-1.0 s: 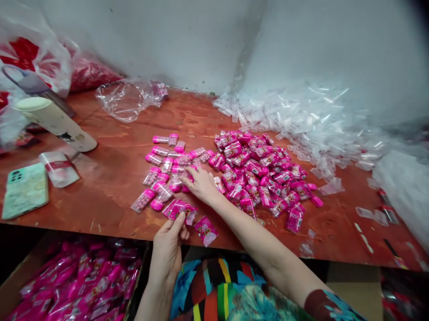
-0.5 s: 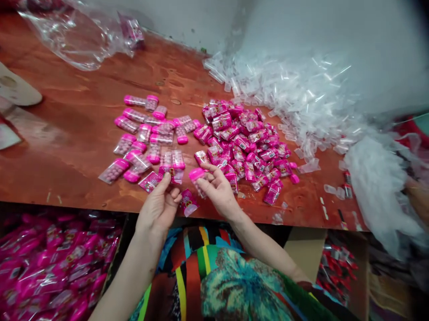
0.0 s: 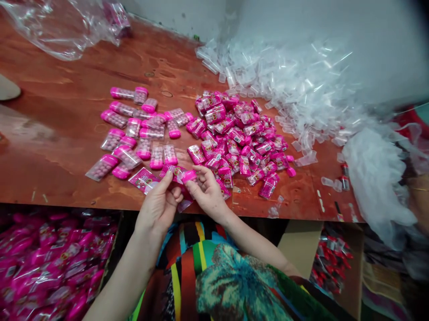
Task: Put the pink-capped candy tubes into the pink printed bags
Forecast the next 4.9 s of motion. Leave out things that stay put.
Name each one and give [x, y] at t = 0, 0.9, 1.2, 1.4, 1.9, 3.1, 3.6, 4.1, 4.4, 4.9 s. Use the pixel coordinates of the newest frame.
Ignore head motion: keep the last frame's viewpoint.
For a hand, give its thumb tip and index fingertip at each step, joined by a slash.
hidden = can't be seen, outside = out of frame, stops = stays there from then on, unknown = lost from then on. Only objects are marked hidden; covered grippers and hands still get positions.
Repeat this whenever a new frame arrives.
pink-capped candy tube: [192, 179] [186, 183] [182, 182] [182, 179] [180, 182] [182, 177] hidden hidden hidden hidden
pink printed bag: hidden hidden hidden hidden hidden hidden [176, 196] [178, 192] stops
left hand: [178, 169]/[174, 176] [184, 172]/[182, 187] [186, 176]/[185, 191] [186, 175]/[186, 190] [183, 174]/[180, 191] [194, 183]/[193, 204] [169, 192]/[172, 200] [180, 197]/[177, 197] [182, 194]/[174, 190] [189, 195]/[180, 198]
right hand: [186, 182]/[190, 169] [187, 183]/[190, 172] [184, 181]/[186, 174] [185, 184]/[188, 172] [181, 188]/[186, 178] [187, 182]/[188, 174] [186, 193]/[186, 186] [183, 192]/[187, 193] [187, 188]/[184, 189] [194, 183]/[187, 170]

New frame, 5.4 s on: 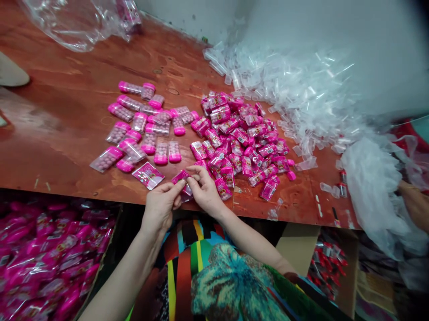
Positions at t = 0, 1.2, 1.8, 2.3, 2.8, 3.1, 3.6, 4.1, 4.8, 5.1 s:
pink-capped candy tube: [174, 152] [181, 167] [195, 175] [193, 182] [192, 183] [194, 183] [192, 177] [188, 183] [186, 179] [186, 179]
pink printed bag: [181, 179] [155, 169] [170, 167] [175, 167] [175, 172] [178, 172] [185, 174] [182, 179] stops
left hand: [190, 180]/[179, 196] [161, 171]/[152, 181] [171, 169]/[167, 180] [187, 173]/[176, 183] [191, 173]/[185, 185] [195, 174]/[188, 191] [197, 177]/[195, 198] [194, 179]/[189, 194] [194, 179]/[193, 193] [192, 180]/[186, 188]
right hand: [187, 180]/[185, 171] [185, 170]/[184, 164] [191, 179]/[198, 170] [185, 187]/[193, 178] [185, 193]/[190, 181] [185, 191]/[191, 172] [191, 183]/[188, 170] [189, 188]/[187, 178] stops

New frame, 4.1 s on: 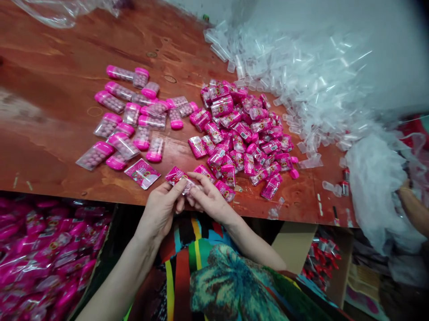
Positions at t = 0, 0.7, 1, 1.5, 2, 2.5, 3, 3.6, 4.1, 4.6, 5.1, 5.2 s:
pink-capped candy tube: [156, 149] [156, 149] [156, 149] [156, 149] [156, 149] [156, 149] [156, 149] [156, 149] [156, 149] [154, 153] [181, 163] [180, 172]
pink printed bag: hidden hidden hidden [181, 189] [180, 184] [180, 183] [180, 182] [176, 177] [153, 174] [131, 174] [140, 171] [145, 171]
left hand: [191, 179]/[186, 194] [192, 180]/[190, 194] [189, 181]/[183, 188] [167, 177]/[169, 179] [185, 192]/[178, 191] [185, 190]/[182, 195] [185, 189]/[180, 199] [185, 181]/[176, 191] [165, 175]/[158, 196] [131, 175]/[116, 192] [148, 168]/[141, 184] [155, 167]/[148, 183]
right hand: [186, 189]/[184, 176] [183, 189]/[186, 176] [183, 187]/[186, 178] [213, 167]/[221, 148] [188, 185]/[186, 185] [191, 182]/[186, 177] [193, 180]/[191, 171] [185, 186]/[183, 170] [166, 179]/[156, 172] [157, 157]/[147, 150] [173, 165]/[180, 161] [175, 173]/[184, 168]

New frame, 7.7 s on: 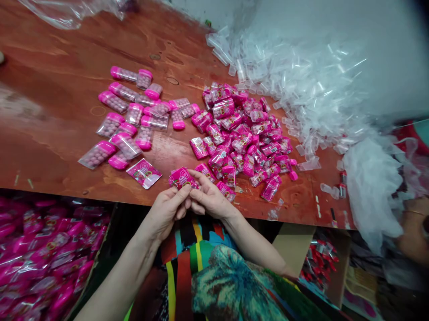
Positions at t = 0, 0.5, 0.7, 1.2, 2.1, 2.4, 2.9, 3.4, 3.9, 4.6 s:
pink-capped candy tube: [125, 144] [125, 144] [125, 144] [125, 144] [125, 144] [125, 149] [173, 176] [180, 183] [183, 186] [186, 185]
pink printed bag: hidden [180, 185] [180, 184] [177, 180] [121, 180] [101, 186] [137, 175] [159, 172] [161, 177] [167, 176]
left hand: [196, 185]/[188, 205] [177, 184]/[176, 191] [180, 185]/[176, 192] [184, 184]/[173, 200] [128, 185]/[120, 202] [112, 185]/[103, 204] [146, 176]/[140, 190] [165, 175]/[168, 189] [180, 180]/[177, 196] [185, 182]/[179, 198]
right hand: [186, 191]/[181, 173] [197, 179]/[196, 163] [182, 192]/[179, 184] [182, 184]/[181, 172] [138, 151]/[127, 144] [120, 154]/[118, 135] [164, 183]/[170, 168] [178, 186]/[178, 172] [177, 194]/[176, 175] [180, 191]/[176, 177]

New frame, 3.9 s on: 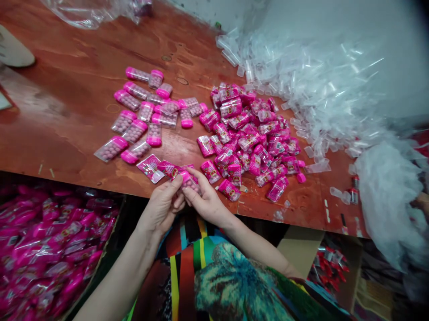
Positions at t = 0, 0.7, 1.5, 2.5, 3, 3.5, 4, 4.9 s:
pink printed bag: [170, 170] [175, 170] [182, 171] [188, 177] hidden hidden hidden hidden
pink printed bag: hidden hidden hidden hidden [188, 181] [188, 181] [185, 181] [131, 176]
left hand: [187, 174]/[183, 190] [192, 177]/[185, 192] [196, 178]/[188, 197] [204, 182]/[197, 201] [179, 184]/[181, 183] [184, 192]/[186, 186] [188, 186]/[185, 181] [136, 177]/[126, 195]
right hand: [183, 188]/[183, 170] [187, 185]/[183, 172] [189, 189]/[192, 170] [197, 180]/[191, 175] [226, 160]/[239, 139] [192, 178]/[192, 175] [189, 178]/[185, 173] [143, 163]/[132, 160]

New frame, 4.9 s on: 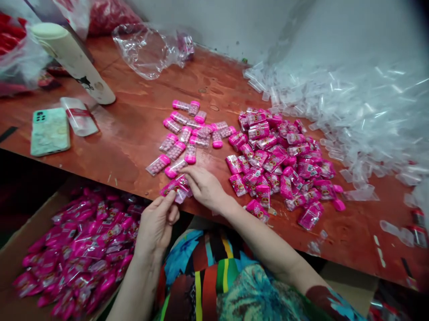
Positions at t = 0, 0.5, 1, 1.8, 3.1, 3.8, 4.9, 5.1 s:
pink-capped candy tube: [176, 167] [175, 161] [220, 190] [234, 197] [232, 192] [249, 179] hidden hidden
pink printed bag: [177, 188] [164, 190] [201, 182] [218, 182] [232, 190] [248, 178] hidden hidden
pink printed bag: hidden hidden hidden hidden hidden [224, 201] [221, 194] [215, 196]
left hand: [183, 190]/[172, 205] [170, 185]/[166, 197] [205, 180]/[199, 189] [235, 188]/[225, 203] [239, 193]/[230, 184] [224, 190]/[214, 179] [221, 198]/[216, 211] [216, 199]/[208, 190]
right hand: [184, 177]/[175, 174] [177, 165]/[175, 162] [215, 193]/[219, 190] [229, 202]/[227, 186] [243, 196]/[236, 191] [257, 191]/[253, 177] [230, 196]/[223, 190] [235, 193]/[229, 187]

